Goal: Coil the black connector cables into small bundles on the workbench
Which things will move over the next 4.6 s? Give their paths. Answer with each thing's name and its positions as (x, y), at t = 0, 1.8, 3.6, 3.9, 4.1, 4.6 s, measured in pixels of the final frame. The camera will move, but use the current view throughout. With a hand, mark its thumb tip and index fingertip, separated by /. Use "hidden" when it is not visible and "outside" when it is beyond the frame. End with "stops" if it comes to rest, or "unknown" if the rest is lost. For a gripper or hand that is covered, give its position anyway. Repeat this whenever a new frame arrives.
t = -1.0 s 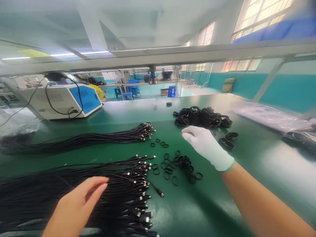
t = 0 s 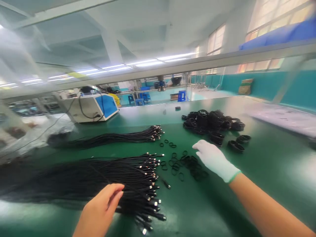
black connector cable: hidden hidden hidden (107, 168) (93, 153) (101, 188)
left hand: (122, 192)/(124, 188) (104, 198)/(106, 181) (95, 167)/(95, 163) (107, 162)/(106, 159) (92, 155)/(94, 152) (98, 190)/(102, 190)
right hand: (200, 151)/(195, 151) (137, 196)/(135, 180) unknown

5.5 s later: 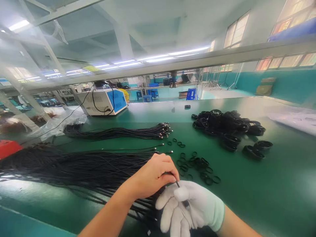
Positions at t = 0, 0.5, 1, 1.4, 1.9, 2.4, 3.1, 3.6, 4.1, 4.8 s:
black connector cable: (179, 186) (184, 160) (180, 186) (179, 193) (182, 188) (184, 187) (179, 203) (175, 200) (170, 217) (175, 192)
left hand: (173, 176)/(178, 183) (161, 170)/(165, 175) unknown
right hand: (177, 194)/(158, 206) (203, 157)/(190, 157) (185, 163)/(173, 163) (179, 196)/(162, 198) (181, 181)/(170, 182) (186, 182)/(172, 177) (179, 204)/(166, 195) (167, 197)/(159, 190) (171, 222)/(160, 212) (168, 185)/(162, 177)

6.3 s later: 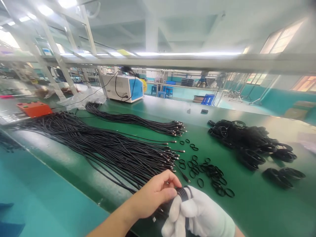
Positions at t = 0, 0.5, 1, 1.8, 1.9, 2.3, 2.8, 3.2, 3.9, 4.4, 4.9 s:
black connector cable: (185, 205) (189, 208) (193, 219) (197, 223) (188, 214) (188, 205) (193, 200) (189, 202) (192, 196) (218, 174) (215, 175)
left hand: (178, 192)/(180, 189) (177, 203)/(182, 197) (178, 208)/(191, 208) (185, 207)/(197, 207) (180, 199)/(193, 202) (178, 188)/(191, 194) (183, 181)/(184, 186) (181, 188)/(183, 186) (179, 179)/(190, 181) (178, 156)/(179, 156) (197, 166)/(201, 167)
right hand: (184, 206)/(172, 218) (187, 227)/outside (191, 236)/(175, 228) unknown

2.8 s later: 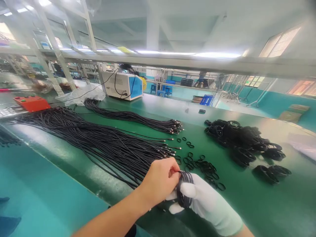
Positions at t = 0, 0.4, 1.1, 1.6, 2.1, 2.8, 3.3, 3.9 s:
black connector cable: (185, 189) (182, 191) (185, 187) (210, 168) (208, 168) (199, 174) (209, 169) (206, 167)
small black elastic band: hidden hidden hidden hidden hidden hidden (181, 158) (191, 160)
left hand: (177, 173)/(178, 177) (176, 180)/(177, 178) (174, 171)/(184, 174) (174, 151)/(175, 151) (191, 160)/(195, 161) (189, 162)/(197, 165) (179, 154)/(180, 155) (187, 156)/(187, 161)
right hand: (182, 186)/(170, 180) (175, 193)/(170, 196) (179, 188)/(172, 183) (206, 159)/(198, 157) (204, 161)/(195, 159) (192, 174)/(188, 169) (208, 163)/(197, 160) (197, 159)/(198, 156)

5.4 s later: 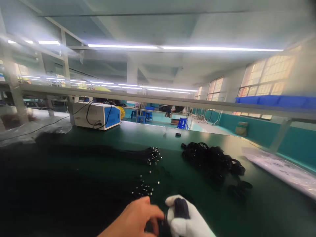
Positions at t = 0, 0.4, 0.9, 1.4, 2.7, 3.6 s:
black connector cable: (181, 211) (170, 231) (183, 235) (181, 232) (166, 229) (168, 231)
small black elastic band: (165, 218) outside outside (175, 227) (162, 224) (166, 227)
left hand: outside/(165, 225) outside/(172, 224) outside (167, 217)/(168, 206) (157, 220)/(160, 217) (155, 221)/(165, 204)
right hand: (173, 230)/(167, 204) outside/(160, 209) outside/(170, 224) outside/(163, 211) outside/(157, 218) (172, 218)/outside

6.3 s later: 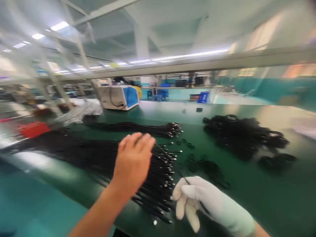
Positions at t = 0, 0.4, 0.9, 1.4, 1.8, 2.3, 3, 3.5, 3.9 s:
black connector cable: (178, 170) (188, 184) (200, 154) (202, 179) (198, 187) (198, 186) (198, 178) (193, 193) (190, 197)
left hand: (154, 154)/(161, 147) (186, 170)/(183, 176) (170, 163)/(170, 167) (189, 184)/(190, 187) (185, 164)/(186, 171) (190, 193)/(183, 195) (166, 181)/(169, 185) (185, 195)/(179, 196) (177, 176)/(180, 184)
right hand: (183, 187)/(176, 199) (187, 196)/(171, 211) (232, 147)/(220, 150) (207, 161)/(193, 165) (200, 183)/(177, 180) (197, 177)/(187, 179) (205, 167)/(195, 166) (192, 190)/(180, 184) unknown

